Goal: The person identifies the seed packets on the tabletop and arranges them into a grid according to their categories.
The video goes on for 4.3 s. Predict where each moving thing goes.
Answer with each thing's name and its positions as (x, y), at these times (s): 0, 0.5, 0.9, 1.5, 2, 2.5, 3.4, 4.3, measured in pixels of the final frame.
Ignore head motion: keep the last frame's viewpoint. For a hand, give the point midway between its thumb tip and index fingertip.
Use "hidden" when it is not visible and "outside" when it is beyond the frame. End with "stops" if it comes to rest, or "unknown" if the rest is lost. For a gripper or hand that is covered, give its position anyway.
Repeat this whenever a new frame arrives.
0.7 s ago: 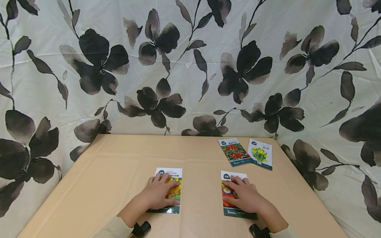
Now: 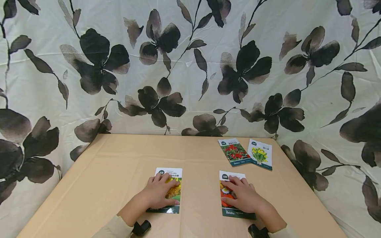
red and white poppy seed packet: (236, 193) (233, 193) (231, 193) (227, 193) (223, 192) (221, 192) (217, 191) (213, 190)
right hand: (220, 193) (217, 193) (215, 193) (211, 193) (207, 192) (205, 192) (200, 191) (197, 190)

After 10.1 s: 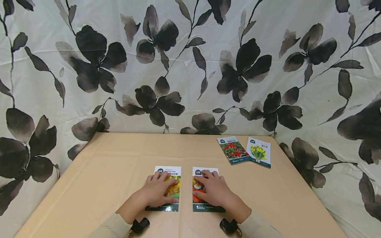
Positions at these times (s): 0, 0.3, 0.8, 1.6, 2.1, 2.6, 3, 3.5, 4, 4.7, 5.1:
right hand: (192, 188) (194, 186) (199, 181) (212, 166) (222, 155) (226, 149) (226, 149) (226, 151) (226, 150) (225, 152) (224, 153)

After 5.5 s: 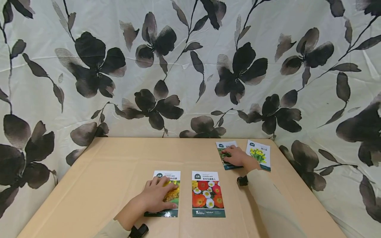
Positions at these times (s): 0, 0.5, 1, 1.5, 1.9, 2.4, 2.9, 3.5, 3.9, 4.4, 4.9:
red and dark green seed packet: (230, 155) (230, 155) (230, 155) (229, 154) (228, 155) (227, 155) (224, 154) stops
right hand: (222, 156) (222, 156) (221, 155) (221, 155) (220, 155) (218, 155) (215, 155) (214, 155) stops

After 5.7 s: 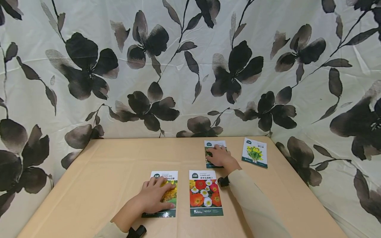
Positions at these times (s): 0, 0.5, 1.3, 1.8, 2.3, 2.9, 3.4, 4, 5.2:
red and dark green seed packet: (216, 153) (214, 153) (211, 155) (209, 155) (207, 154) (206, 154) (205, 154) (205, 154) hidden
right hand: (205, 154) (204, 154) (199, 155) (197, 155) (196, 155) stops

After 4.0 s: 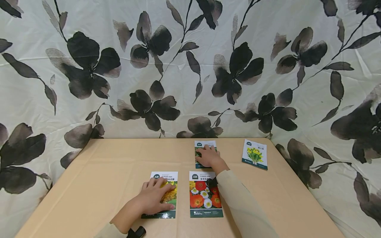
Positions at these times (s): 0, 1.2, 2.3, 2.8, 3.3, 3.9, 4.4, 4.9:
red and dark green seed packet: (206, 154) hidden (196, 156) (193, 156) (191, 156) (189, 156) (187, 155) (184, 155)

